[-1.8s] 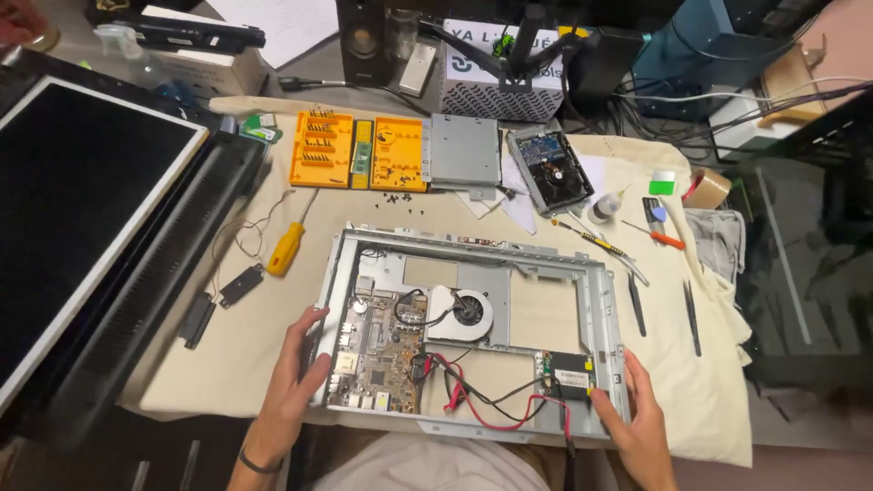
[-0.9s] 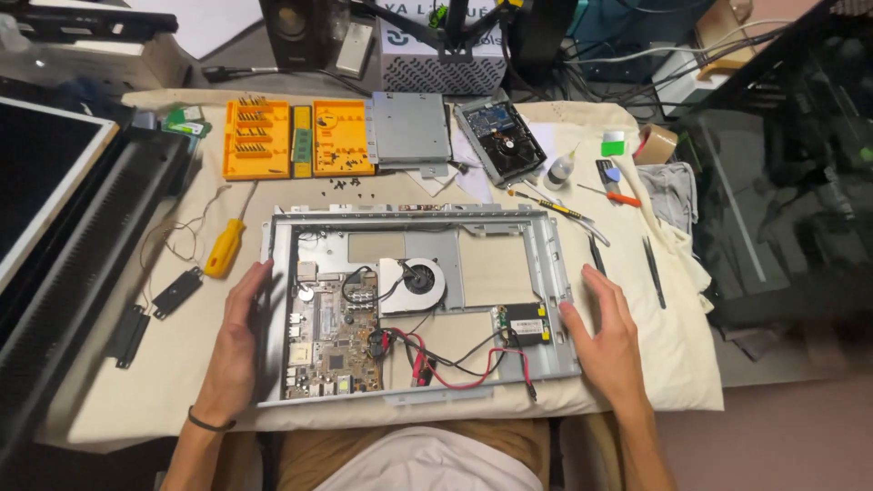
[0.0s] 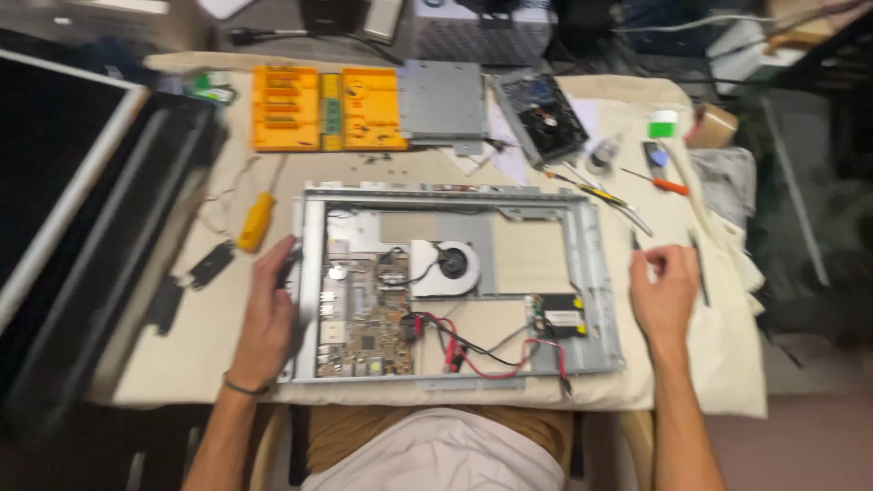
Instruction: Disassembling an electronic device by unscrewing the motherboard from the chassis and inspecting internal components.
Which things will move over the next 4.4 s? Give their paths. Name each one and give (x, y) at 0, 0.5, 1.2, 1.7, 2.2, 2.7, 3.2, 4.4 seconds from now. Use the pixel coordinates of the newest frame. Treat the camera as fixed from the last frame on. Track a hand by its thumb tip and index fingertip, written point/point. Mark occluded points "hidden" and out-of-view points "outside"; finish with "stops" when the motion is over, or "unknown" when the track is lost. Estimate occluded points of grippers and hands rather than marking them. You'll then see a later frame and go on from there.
yellow-handled screwdriver: (258, 215) (249, 207) (299, 230) (428, 339) (459, 293) (456, 313) (566, 341) (531, 333)
coiled black cable: (396, 269) (396, 269) (396, 269) (396, 269) (396, 269) (396, 269) (386, 265) (373, 233)
left hand: (284, 287)/(293, 241) (259, 235)/(259, 222) (306, 243)/(292, 224) (435, 357)/(420, 332) (299, 254)/(286, 219) (313, 223)/(324, 213) (363, 259)/(361, 253) (372, 228)/(360, 239)
right hand: (640, 254)/(650, 259) (610, 230)/(608, 228) (521, 283)/(522, 270) (440, 343)/(432, 308) (445, 295)/(454, 268) (434, 313)/(451, 293) (535, 347)/(541, 319) (505, 330)/(519, 304)

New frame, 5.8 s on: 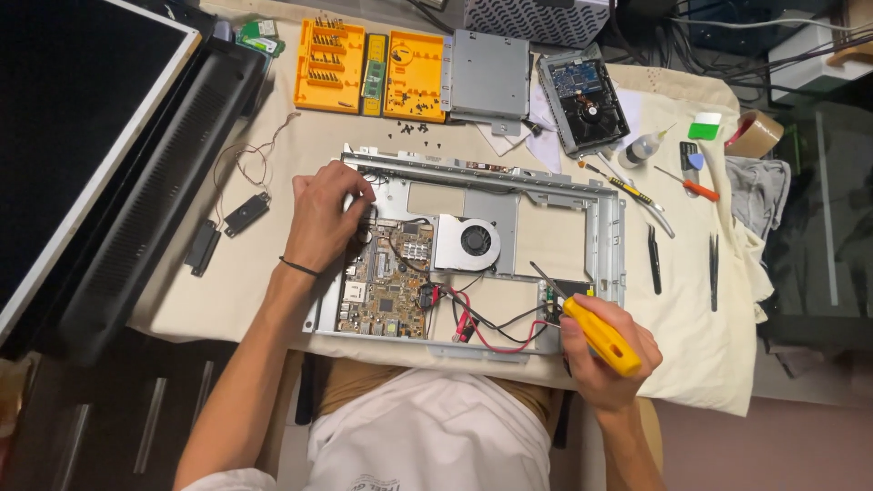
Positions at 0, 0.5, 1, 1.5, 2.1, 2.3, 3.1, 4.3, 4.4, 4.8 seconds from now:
yellow-handled screwdriver: (592, 327) (592, 325) (606, 330) (693, 355) (694, 366) (686, 363) (613, 324) (668, 321) (681, 320) (623, 283)
red and black SATA cable: (505, 351) (505, 351) (505, 351) (505, 351) (485, 217) (470, 216) (369, 240) (471, 194) stops
coiled black cable: (375, 225) (421, 241) (425, 232) stops
left hand: (365, 197)/(369, 203) (410, 262)/(410, 246) (417, 272)/(412, 269) (464, 315)/(460, 300) (455, 273)/(450, 265) (454, 273)/(448, 264) (402, 258)/(401, 252) (387, 256)/(397, 241) (413, 267)/(419, 254) (520, 319)/(512, 313)
right hand: (567, 319)/(581, 301) (571, 319)/(587, 304) (586, 327)/(613, 310) (685, 343)/(694, 335) (692, 356)/(703, 350) (675, 351)/(688, 345) (592, 317)/(615, 307) (664, 321)/(654, 307) (686, 318)/(670, 306) (606, 271)/(629, 270)

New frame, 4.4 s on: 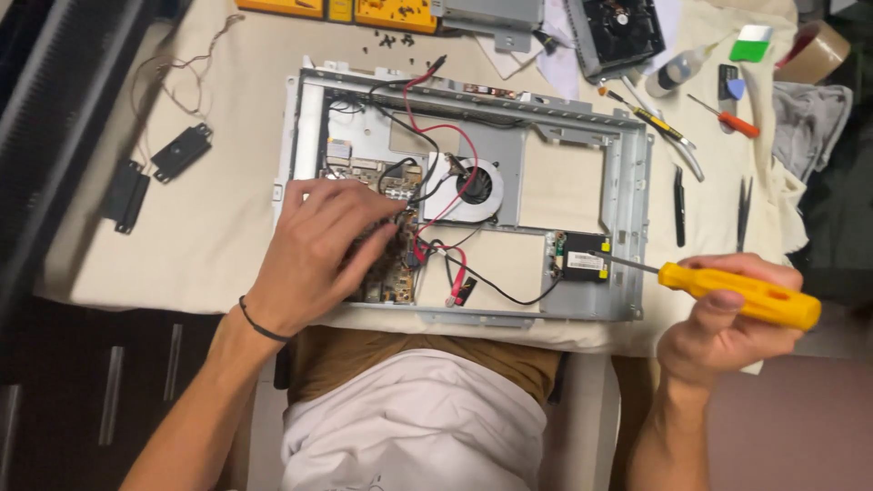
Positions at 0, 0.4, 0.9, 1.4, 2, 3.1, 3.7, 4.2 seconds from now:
yellow-handled screwdriver: (719, 289) (645, 242) (634, 234) (631, 223) (640, 223) (648, 225) (637, 228) (651, 234)
left hand: (389, 225)/(397, 209) (519, 285)/(509, 278) (505, 290)/(495, 287) (512, 287)/(516, 276) (513, 288)/(525, 269) (601, 241)/(595, 230) (597, 254)/(594, 224) (606, 253)/(595, 221)
right hand: (732, 289)/(701, 270) (626, 228)/(652, 226) (598, 221)/(637, 227) (594, 219)/(622, 188) (635, 218)/(662, 185) (655, 222)/(668, 198) (635, 223)/(655, 193) (639, 218)/(666, 193)

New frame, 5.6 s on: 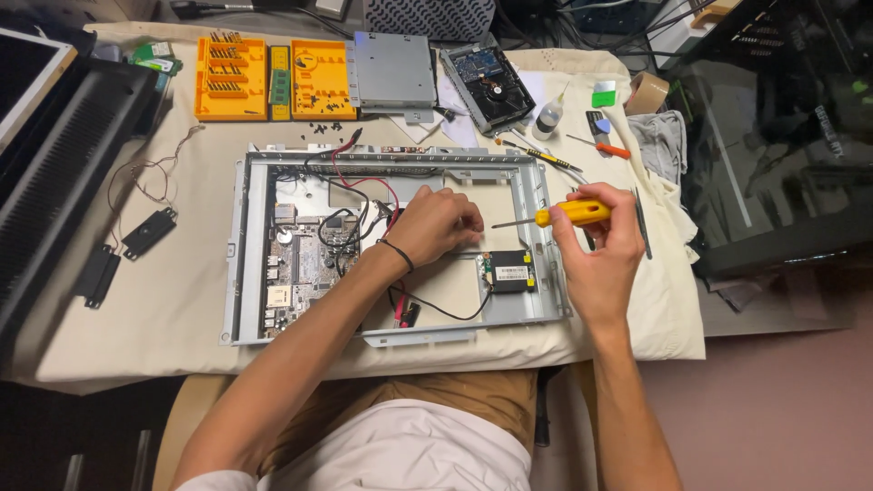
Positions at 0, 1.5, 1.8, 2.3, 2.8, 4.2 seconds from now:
yellow-handled screwdriver: (565, 214) (529, 263) stops
small black screw: (482, 232) (455, 231) stops
left hand: (479, 241)/(476, 233) (482, 298)/(478, 276) (484, 299)/(478, 278) (485, 299)/(477, 279) (480, 298)/(472, 279) (482, 297)/(466, 281)
right hand: (556, 208)/(585, 186) (508, 259)/(519, 243) (503, 258)/(523, 240) (506, 255)/(531, 237) (508, 261)/(515, 230) (519, 267)/(539, 257)

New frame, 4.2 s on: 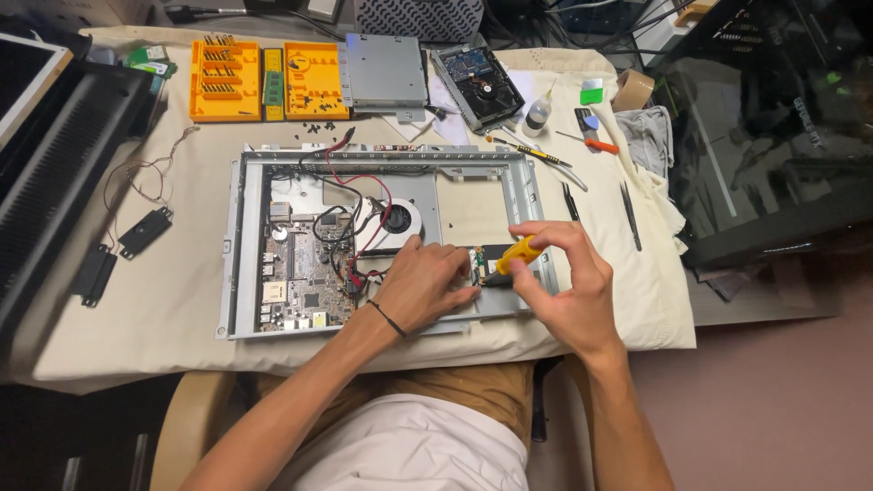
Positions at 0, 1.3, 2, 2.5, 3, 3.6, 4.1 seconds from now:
right hand: (512, 258)/(532, 248) (525, 251)/(547, 244) (534, 257)/(542, 247) (525, 257)/(534, 246) (525, 257)/(542, 241) (516, 259)/(537, 247) (525, 268)/(521, 251)

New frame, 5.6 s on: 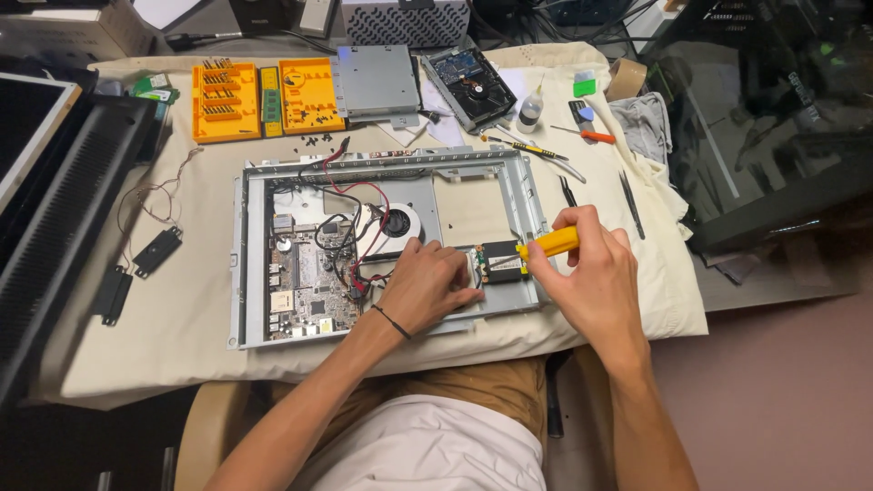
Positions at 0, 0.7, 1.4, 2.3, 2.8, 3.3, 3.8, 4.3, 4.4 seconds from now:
yellow-handled screwdriver: (544, 247) (556, 226) (565, 225) (616, 216) (586, 226) (562, 230) (562, 233) (566, 230) (569, 231)
left hand: (482, 293)/(459, 285) (439, 226)/(442, 221) (391, 152)/(386, 148) (356, 164)/(376, 184) (508, 284)/(499, 236) (504, 293)/(498, 244) (497, 289)/(498, 243) stops
right hand: (527, 248)/(556, 232) (539, 224)/(572, 214) (551, 223)/(584, 212) (605, 211)/(652, 196) (576, 232)/(601, 192) (555, 238)/(565, 200) (552, 241)/(562, 203) (557, 235)/(574, 201) (560, 236)/(578, 203)

